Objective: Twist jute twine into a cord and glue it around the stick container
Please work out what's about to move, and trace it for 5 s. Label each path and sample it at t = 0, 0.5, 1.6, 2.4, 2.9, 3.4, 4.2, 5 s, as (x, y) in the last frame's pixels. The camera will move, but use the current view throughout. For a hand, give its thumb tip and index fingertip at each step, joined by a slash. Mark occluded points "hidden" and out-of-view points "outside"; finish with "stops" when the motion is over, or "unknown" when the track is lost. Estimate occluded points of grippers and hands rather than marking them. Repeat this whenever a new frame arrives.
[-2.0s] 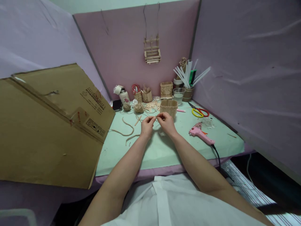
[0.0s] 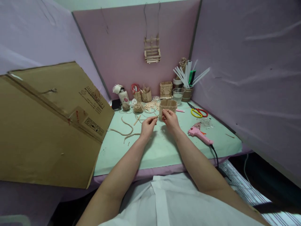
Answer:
jute twine strands, partly braided: (159, 117) (159, 120) (154, 119) (154, 121) (153, 125) (156, 121) (155, 117) (154, 117)
right hand: (163, 109)/(163, 113) (158, 113)/(158, 120) (155, 120)/(153, 121) (155, 121)/(153, 124) (154, 123)/(153, 125) (156, 117)/(156, 117) stops

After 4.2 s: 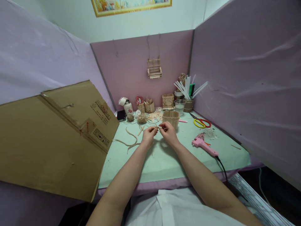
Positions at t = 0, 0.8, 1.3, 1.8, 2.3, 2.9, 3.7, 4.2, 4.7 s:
jute twine strands, partly braided: (159, 127) (158, 128) (156, 129) (160, 129) (159, 128) (159, 129) (161, 129) (160, 129) (165, 131)
left hand: (159, 127)/(158, 128) (157, 125)/(156, 126) (157, 126)/(157, 127) (160, 130)/(161, 129) (158, 129)/(159, 128) (158, 130)/(159, 129) (161, 131)/(162, 129) (161, 129)/(161, 130) (164, 132)/(164, 133)
right hand: (161, 128)/(159, 127) (160, 127)/(160, 128) (158, 129)/(158, 127) (161, 125)/(161, 128) (163, 130)/(160, 123) (160, 128)/(159, 130) (161, 125)/(162, 129) (161, 124)/(161, 127) (165, 123)/(167, 127)

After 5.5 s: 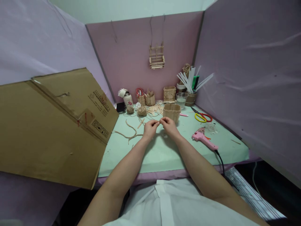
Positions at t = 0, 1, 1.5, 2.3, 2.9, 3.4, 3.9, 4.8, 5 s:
right hand: (160, 119)/(160, 122) (159, 120)/(158, 121) (160, 120)/(160, 120) (159, 121)/(159, 123) (162, 118)/(163, 120) (165, 115)/(165, 118) (160, 118)/(161, 120) (162, 119)/(162, 122) (160, 119)/(162, 123)

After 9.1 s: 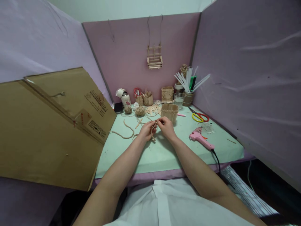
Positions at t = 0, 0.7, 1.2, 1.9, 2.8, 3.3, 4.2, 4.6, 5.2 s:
jute twine strands, partly braided: (156, 122) (157, 122) (162, 125) (159, 122) (161, 123) (156, 121) stops
left hand: (156, 121)/(155, 122) (158, 122)/(158, 124) (162, 126)/(162, 130) (159, 122)/(160, 124) (160, 124)/(161, 126) (155, 122)/(157, 123) (157, 123)/(158, 124) (157, 122)/(157, 123) (156, 121)/(156, 121)
right hand: (157, 121)/(156, 123) (157, 120)/(158, 122) (165, 116)/(164, 119) (163, 113)/(162, 118) (162, 116)/(161, 121) (157, 121)/(156, 122) stops

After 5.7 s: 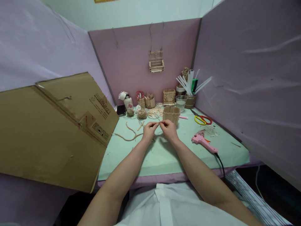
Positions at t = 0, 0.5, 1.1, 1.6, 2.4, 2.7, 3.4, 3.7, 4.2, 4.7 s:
left hand: (158, 123)/(159, 124) (158, 124)/(157, 125) (160, 126)/(160, 127) (162, 128)/(161, 130) (161, 126)/(162, 125) (163, 128)/(164, 129) (160, 125)/(161, 125) (157, 124)/(158, 123) (158, 126)/(160, 125) (160, 126)/(161, 125)
right hand: (161, 123)/(159, 124) (159, 124)/(158, 126) (159, 122)/(160, 123) (164, 120)/(164, 122) (167, 116)/(165, 120) (162, 120)/(162, 122) (162, 120)/(163, 127) (162, 123)/(159, 120) (161, 123)/(159, 125) (161, 122)/(161, 124)

